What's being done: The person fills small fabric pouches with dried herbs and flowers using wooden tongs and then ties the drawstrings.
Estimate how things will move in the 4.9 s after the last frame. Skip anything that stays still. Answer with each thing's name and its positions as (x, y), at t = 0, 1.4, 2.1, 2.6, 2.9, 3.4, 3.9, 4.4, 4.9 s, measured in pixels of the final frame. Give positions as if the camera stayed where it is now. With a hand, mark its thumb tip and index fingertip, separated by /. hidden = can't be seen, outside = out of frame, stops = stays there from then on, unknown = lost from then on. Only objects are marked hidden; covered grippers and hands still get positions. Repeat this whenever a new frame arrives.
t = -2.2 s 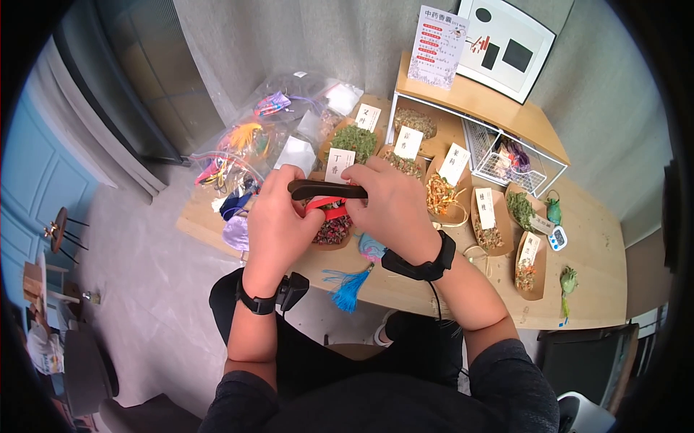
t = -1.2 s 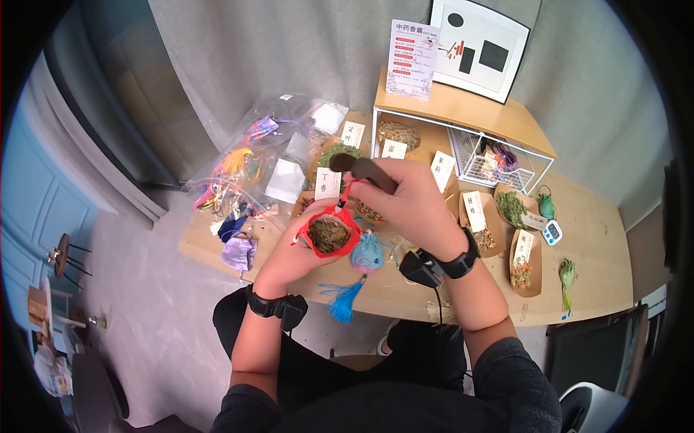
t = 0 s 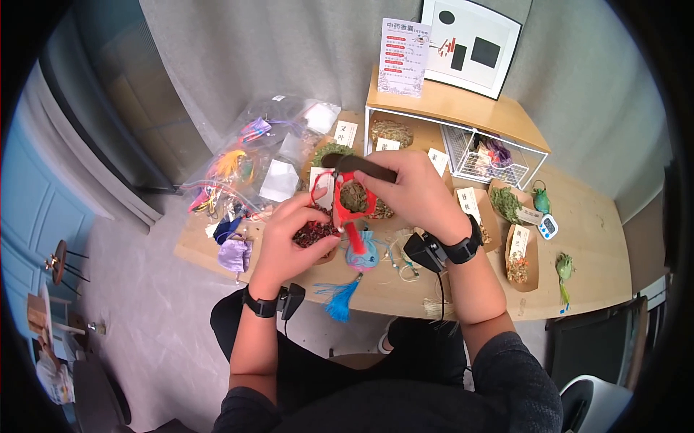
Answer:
red drawstring pouch: (352, 199) (284, 162) (327, 150) (321, 148) (319, 148) (315, 149) (318, 148) stops
dark wooden tongs: (362, 167) (398, 126) (411, 135) (366, 157) (351, 153) (336, 149) (342, 148) (345, 147) (341, 151)
left hand: (328, 237)/(315, 209) (295, 187)/(276, 160) (315, 136)/(315, 132) (306, 144)/(304, 136) (307, 150)/(304, 141) (305, 146)/(302, 139) (303, 140)/(303, 138) stops
right hand: (363, 180)/(362, 172) (388, 152)/(388, 151) (427, 154)/(424, 148) (383, 165)/(381, 166) (360, 160)/(360, 168) (343, 149)/(348, 154) (351, 152)/(353, 156) (354, 147)/(357, 153) (348, 154)/(349, 156)

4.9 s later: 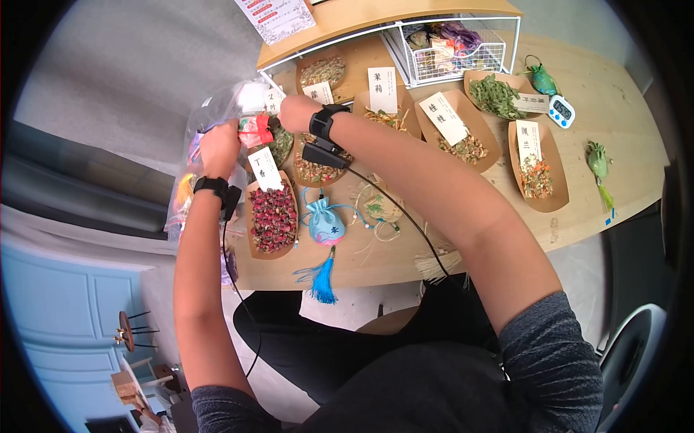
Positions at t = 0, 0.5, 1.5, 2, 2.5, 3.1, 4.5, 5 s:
dark wooden tongs: (274, 122) (273, 123) (272, 123) (271, 123) (277, 118) (274, 127) (269, 117) (263, 114)
left hand: (232, 131)/(233, 131) (233, 132)/(233, 131) (235, 131)/(236, 123) (234, 133)/(235, 126) (229, 133)/(231, 124) (232, 135)/(231, 128) (224, 132)/(223, 126) (244, 142)/(233, 129)
right hand: (282, 121)/(287, 121) (279, 121)/(287, 122) (279, 122)/(284, 121) (279, 118)/(279, 119) (292, 108)/(290, 107) (284, 118)/(282, 120) (285, 113)/(285, 111) (274, 113)/(279, 113)

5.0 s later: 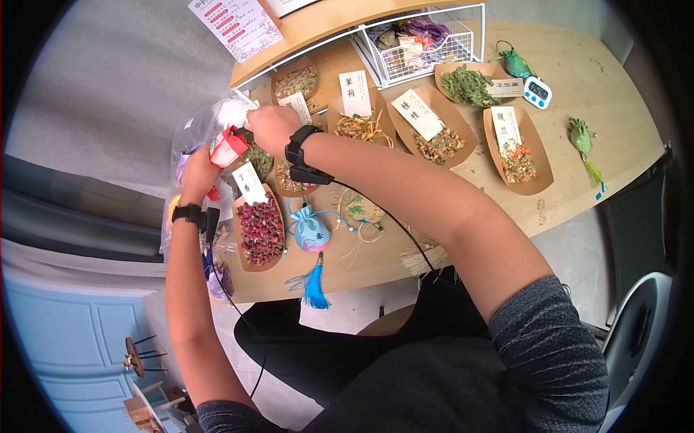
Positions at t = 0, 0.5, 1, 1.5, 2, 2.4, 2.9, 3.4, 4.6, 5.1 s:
dark wooden tongs: (241, 131) (242, 133) (239, 132) (234, 131) (242, 141) (243, 144) (240, 145) (245, 137) stops
left hand: (226, 159)/(215, 147) (240, 162)/(218, 135) (234, 160)/(218, 135) (232, 164)/(218, 138) (233, 162)/(220, 139) (235, 161)/(225, 137) (226, 163)/(222, 138) (224, 164)/(224, 135) (220, 163)/(221, 135) (217, 161)/(216, 133)
right hand: (251, 129)/(257, 128) (245, 137)/(248, 133) (246, 136)/(246, 131) (246, 127)/(241, 124) (244, 134)/(248, 136) (246, 135)/(249, 136) (238, 137)/(243, 136) (250, 127)/(256, 123) (252, 125)/(257, 119) (252, 119)/(261, 113)

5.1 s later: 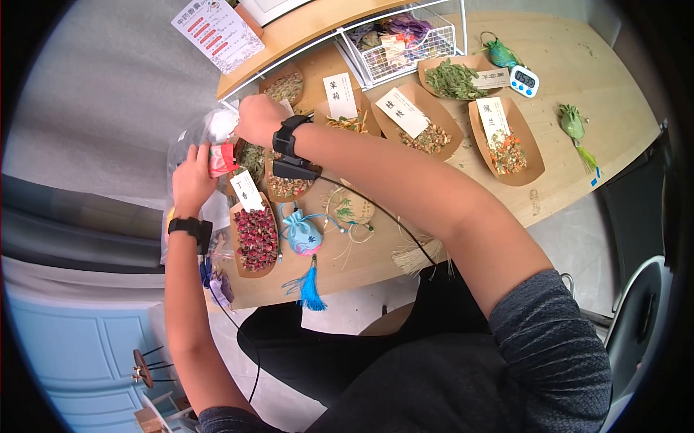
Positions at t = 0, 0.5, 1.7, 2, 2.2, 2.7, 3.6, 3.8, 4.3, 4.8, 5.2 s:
red drawstring pouch: (221, 160) (177, 158) (219, 288) (221, 289) (220, 293) (220, 296) (212, 295) (202, 285) (207, 278) (216, 278) (218, 273)
dark wooden tongs: (239, 146) (236, 138) (183, 213) (192, 279) (196, 290) (199, 288) (187, 291) (180, 228) (222, 154) (185, 286) (193, 279)
left hand: (210, 171)/(207, 145) (188, 168)/(164, 155) (228, 262)/(185, 274) (228, 268)/(185, 283) (224, 266)/(181, 288) (218, 271)/(179, 285) (222, 264)/(186, 275) (222, 262)/(185, 265) (230, 261)/(192, 260) (236, 263)/(193, 260) (244, 266)/(191, 263)
right hand: (240, 128)/(248, 123) (249, 118)/(252, 121) (198, 224)/(202, 221) (203, 269)/(171, 255) (214, 277)/(178, 272) (227, 285)/(195, 275) (215, 278)/(190, 274) (202, 210)/(183, 209) (241, 151)/(246, 146) (216, 280)/(184, 273) (224, 279)/(206, 275)

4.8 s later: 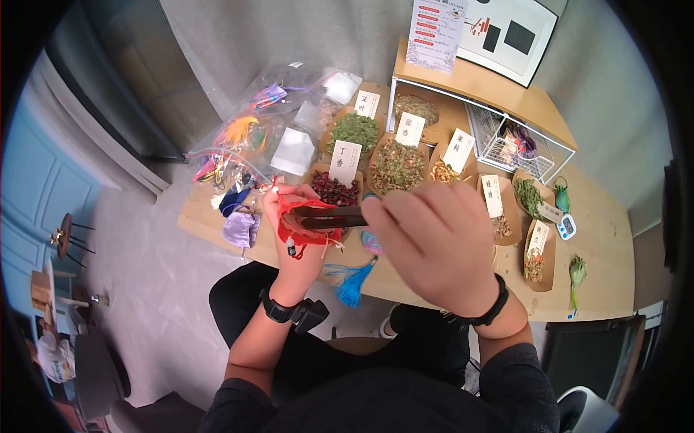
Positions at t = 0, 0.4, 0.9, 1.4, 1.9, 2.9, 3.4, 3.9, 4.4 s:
red drawstring pouch: (306, 222) (319, 220) (295, 214) (288, 207) (299, 207) (284, 198) (295, 211) (295, 210) (290, 212)
dark wooden tongs: (339, 218) (332, 213) (355, 204) (360, 101) (305, 199) (360, 103) (297, 204) (308, 198) (289, 209)
left hand: (335, 222)/(298, 188) (347, 230)/(298, 189) (326, 218)/(288, 189) (320, 213)/(276, 185) (317, 224)/(286, 184) (313, 209)/(287, 184) (318, 222)/(291, 188) (323, 219)/(293, 184) (322, 223)/(287, 183)
right hand: (390, 235)/(376, 207) (373, 236)/(369, 221) (417, 219)/(421, 204) (382, 108)/(392, 108) (366, 207)/(342, 186) (381, 121)/(386, 110) (348, 209)/(335, 197) (359, 202)/(346, 191) (338, 222)/(333, 213)

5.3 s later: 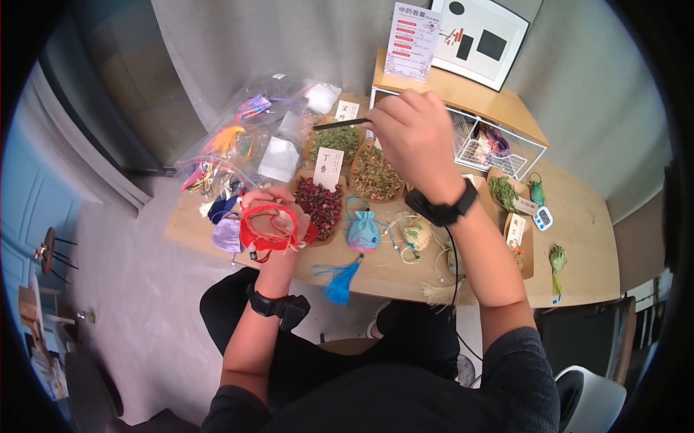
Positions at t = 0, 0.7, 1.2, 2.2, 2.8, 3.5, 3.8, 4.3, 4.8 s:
red drawstring pouch: (270, 226) (297, 234) (282, 248) (290, 222) (278, 215) (219, 148) (282, 81) (323, 106) (337, 108)
dark wooden tongs: (346, 122) (361, 180) (323, 246) (298, 214) (365, 139) (390, 116) (438, 166) (460, 189) (471, 171)
left hand: (308, 223)/(270, 198) (311, 218)/(266, 199) (309, 213)/(275, 199) (320, 228)/(286, 198) (302, 212)/(275, 195) (262, 164)/(249, 145) (288, 90)/(266, 86) (324, 115)/(310, 91) (330, 98)/(327, 80)
right hand: (372, 128)/(375, 119) (407, 180)/(407, 155) (389, 255)/(370, 235) (343, 232)/(338, 226) (417, 153)/(412, 135) (415, 127)/(425, 124) (458, 182)/(469, 177) (477, 205)/(488, 196) (476, 192)/(484, 189)

